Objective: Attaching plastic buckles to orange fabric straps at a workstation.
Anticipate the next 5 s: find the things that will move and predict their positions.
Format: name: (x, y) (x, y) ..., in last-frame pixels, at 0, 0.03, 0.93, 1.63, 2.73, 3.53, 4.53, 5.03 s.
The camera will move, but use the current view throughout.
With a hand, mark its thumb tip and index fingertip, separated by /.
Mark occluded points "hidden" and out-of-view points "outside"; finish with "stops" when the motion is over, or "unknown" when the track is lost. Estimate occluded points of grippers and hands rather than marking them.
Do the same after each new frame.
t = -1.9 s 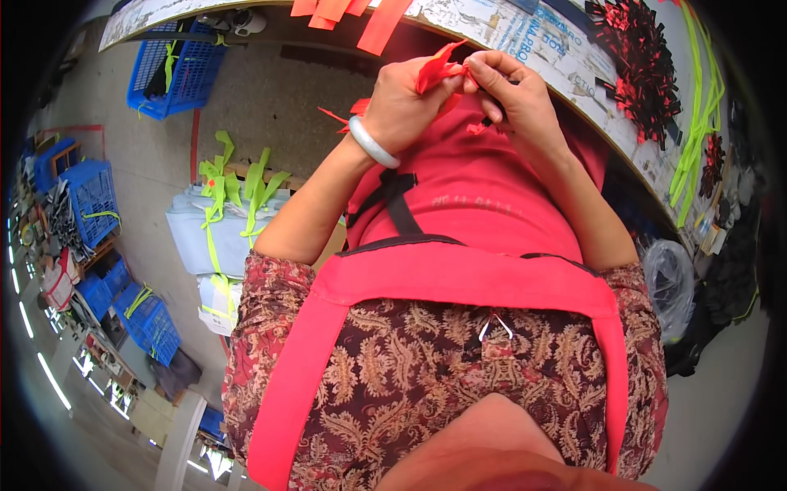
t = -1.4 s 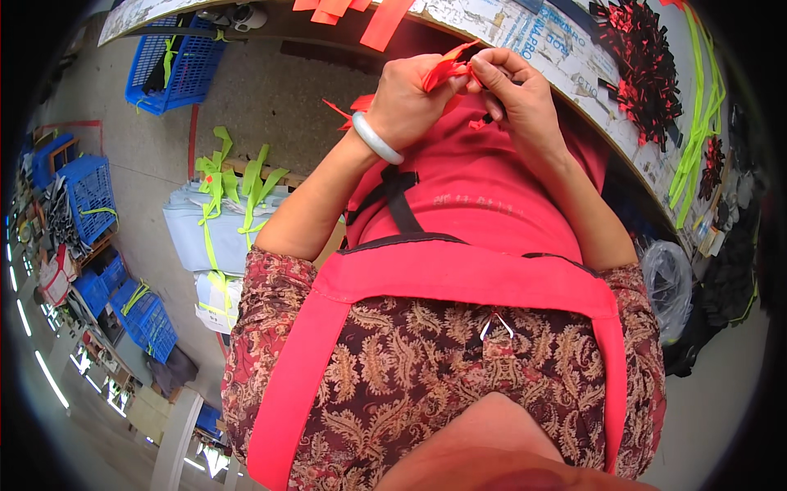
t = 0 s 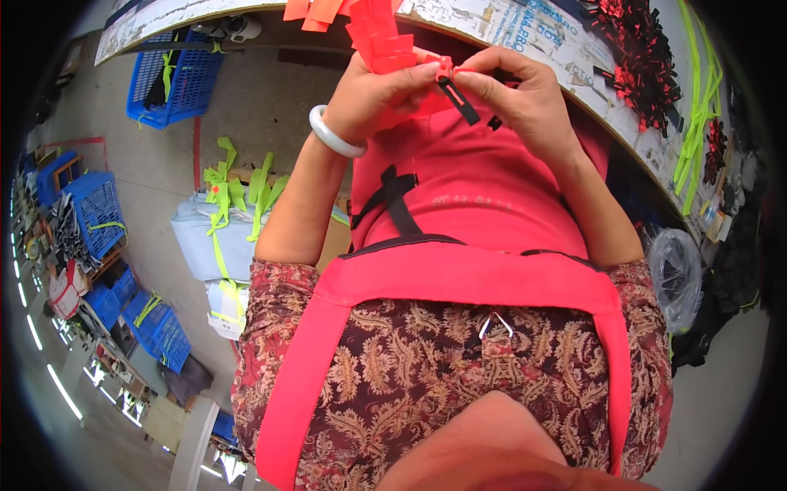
bundle of orange fabric straps: (382, 42) (381, 42) (411, 64) (410, 80) (398, 62) (378, 58) (395, 92) (403, 89)
orange fabric strap: (440, 69) (439, 69) (449, 71) (443, 83) (438, 74) (434, 78) (434, 95) (438, 89)
red buckle with black tab: (456, 97) (456, 98) (465, 102) (453, 113) (451, 108) (444, 110) (452, 126) (452, 124)
left hand: (434, 64)/(441, 62) (434, 63)/(442, 63) (452, 82)/(453, 69) (447, 95)/(454, 81) (440, 84)/(447, 72) (429, 83)/(438, 77) (439, 108)/(444, 94) (445, 104)/(448, 89)
right hand: (467, 74)/(460, 74) (466, 77)/(460, 78) (462, 76)/(462, 66) (451, 95)/(456, 81) (456, 84)/(457, 75) (452, 93)/(453, 92) (447, 108)/(447, 92) (446, 101)/(448, 88)

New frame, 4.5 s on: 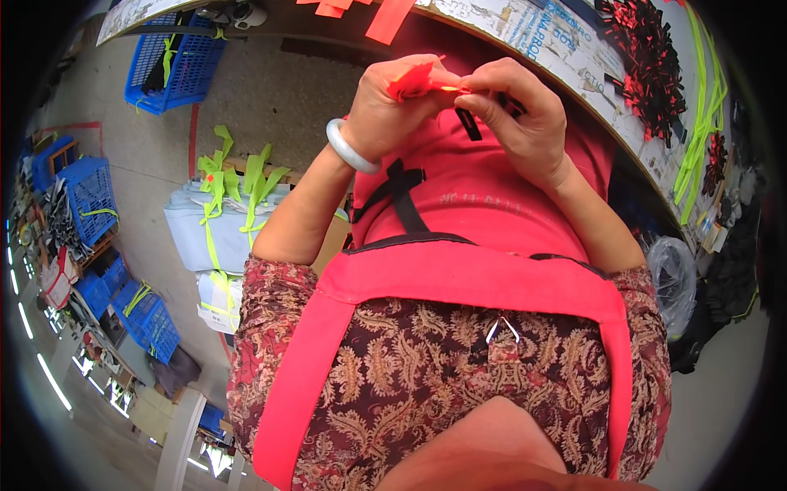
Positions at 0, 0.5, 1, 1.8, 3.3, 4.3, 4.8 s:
bundle of orange fabric straps: (411, 82) (418, 79) (432, 70) (417, 55) (349, 23) (413, 28) (430, 40)
orange fabric strap: (450, 88) (455, 84) (460, 78) (454, 88) (423, 28) outside outside
red buckle with black tab: (467, 120) (467, 119) (461, 113) (452, 108) (438, 42) hidden hidden
left hand: (455, 102)/(461, 88) (461, 98)/(465, 84) (453, 90)/(467, 76) (465, 74)/(463, 71) (418, 36)/(414, 29) (462, 65)/(466, 42) (467, 66)/(466, 66)
right hand: (464, 102)/(466, 85) (463, 95)/(466, 82) (465, 88)/(470, 75) (465, 94)/(470, 81) (414, 54)/(407, 41) (439, 42)/(432, 35) (461, 40)/(455, 19)

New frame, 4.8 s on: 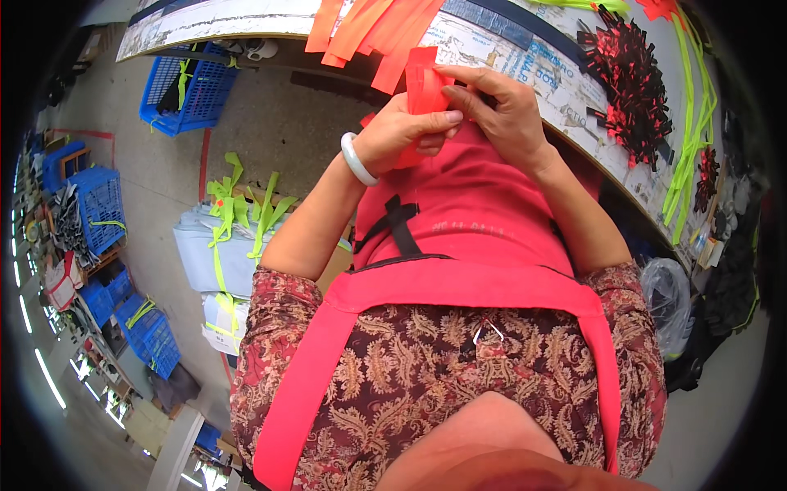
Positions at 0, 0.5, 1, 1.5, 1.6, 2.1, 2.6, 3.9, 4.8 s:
bundle of orange fabric straps: (423, 91) (405, 87) (412, 97) (455, 138) (443, 113) (435, 102) (416, 93) (431, 108) (417, 93)
orange fabric strap: hidden (441, 104) (440, 109) (436, 130) (436, 134) (433, 154) (443, 137) (442, 148) (444, 129)
red buckle with black tab: hidden hidden hidden hidden hidden hidden (473, 104) (460, 121) (468, 133)
left hand: (455, 115)/(455, 114) (435, 93)/(442, 80) (434, 106)/(435, 87) (451, 125)/(457, 115) (459, 116)/(457, 112) (460, 126)/(456, 119) (451, 113)/(460, 110) (454, 125)/(458, 126) (447, 111)/(452, 108)
right hand: (449, 91)/(444, 71) (464, 92)/(460, 91) (461, 102)/(454, 105) (449, 123)/(444, 135) (454, 112)/(452, 127) (512, 60)/(506, 69) (488, 100)/(484, 99) (470, 117)/(468, 118) (467, 113)/(458, 111)

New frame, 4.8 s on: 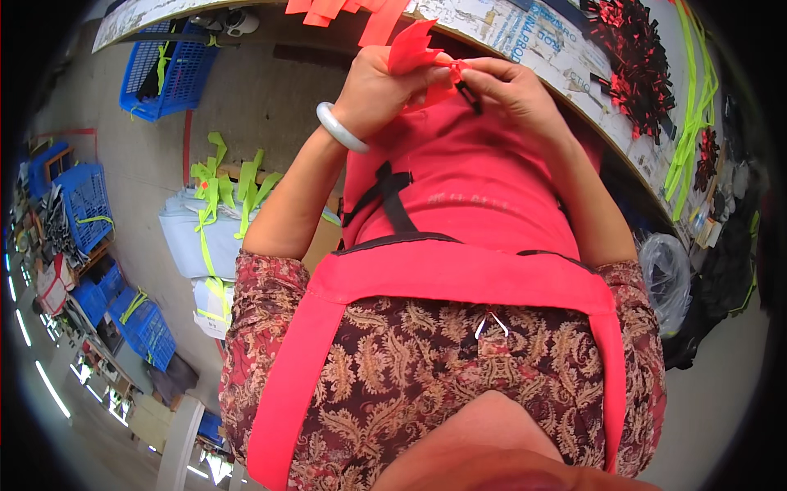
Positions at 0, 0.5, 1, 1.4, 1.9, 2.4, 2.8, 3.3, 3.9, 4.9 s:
bundle of orange fabric straps: (411, 49) (392, 36) (399, 46) (400, 42) (408, 62) (417, 81) (424, 79) (429, 67) (401, 47) (376, 36)
orange fabric strap: (440, 88) (436, 69) (436, 84) (434, 84) (437, 80) (440, 84) (443, 83) (448, 75) (441, 84) (385, 21)
red buckle with black tab: (467, 93) (443, 103) (441, 118) (452, 109) (457, 109) (457, 116) (458, 118) (460, 112) (449, 101) hidden
left hand: (445, 68)/(450, 66) (436, 68)/(445, 69) (438, 86)/(442, 86) (439, 77)/(442, 80) (442, 84)/(446, 75) (444, 98)/(450, 89) (449, 92)/(448, 94) (453, 88)/(454, 87) (444, 79)/(448, 76) (423, 67)/(420, 49)
right hand: (466, 72)/(455, 71) (464, 82)/(460, 82) (460, 95)/(459, 97) (461, 82)/(459, 86) (449, 93)/(452, 72) (445, 96)/(451, 82) (449, 95)/(454, 86) (457, 86)/(463, 75) (457, 83)/(462, 75) (428, 26)/(420, 17)

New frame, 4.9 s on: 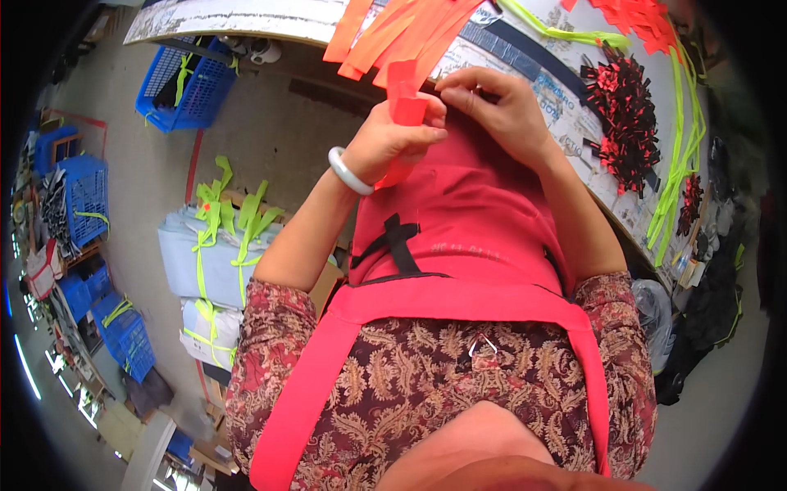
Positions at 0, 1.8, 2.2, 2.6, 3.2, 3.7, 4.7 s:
bundle of orange fabric straps: (405, 98) (417, 102) (433, 119) (468, 154) (466, 139) (449, 138) (441, 127)
orange fabric strap: hidden (455, 127) (442, 160) (447, 170) (454, 184) (449, 167) (449, 165)
left hand: (442, 132)/(441, 115) (451, 125)/(458, 122) (458, 139)/(456, 136) (475, 146)/(478, 141) (488, 159)/(488, 160) (470, 149)/(473, 146) (463, 147)/(467, 147)
right hand: (451, 96)/(444, 86) (480, 121)/(474, 123) (468, 148)/(466, 145) (458, 150)/(453, 159) (501, 93)/(488, 98) (477, 144)/(465, 137) (479, 140)/(473, 140)

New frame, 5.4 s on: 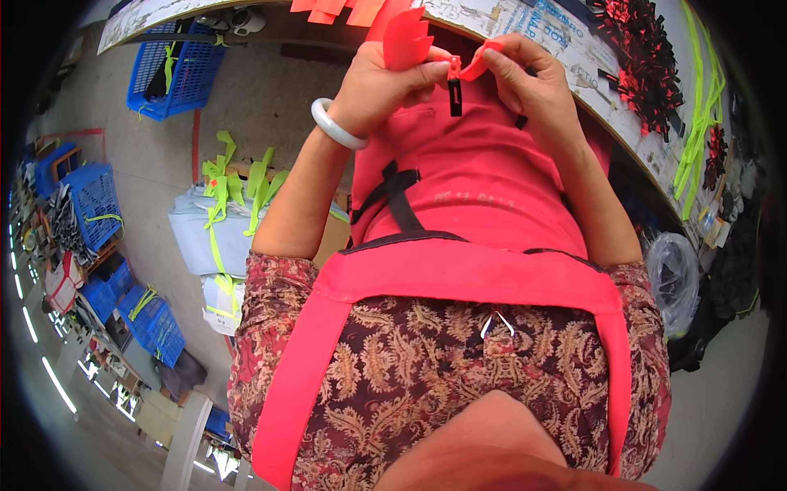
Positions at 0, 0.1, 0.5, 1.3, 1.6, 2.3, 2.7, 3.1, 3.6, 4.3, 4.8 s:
bundle of orange fabric straps: (405, 41) (397, 39) (400, 42) (407, 38) (421, 52) (431, 57) (438, 62) (443, 62) (414, 39) (347, 26) (415, 42)
orange fabric strap: (475, 66) (469, 69) (463, 77) (463, 65) (463, 65) (464, 73) (464, 74) (466, 70) (466, 73) outside outside
red buckle with black tab: (455, 92) (452, 94) (451, 99) (451, 89) (491, 86) (455, 100) (455, 105) (454, 102) (452, 87) hidden hidden
left hand: (444, 66)/(449, 60) (442, 66)/(449, 63) (444, 71)/(451, 69) (448, 62)/(454, 60) (456, 81)/(455, 80) (457, 81)/(464, 75) (458, 82)/(464, 72) (459, 79)/(462, 70) (450, 76)/(456, 64) (398, 37)/(404, 32) (450, 71)/(450, 65)
right hand: (494, 55)/(483, 53) (476, 72)/(468, 68) (470, 84)/(466, 83) (476, 75)/(472, 77) (475, 74)/(469, 71) (464, 89)/(471, 72) (467, 86)/(471, 74) stops

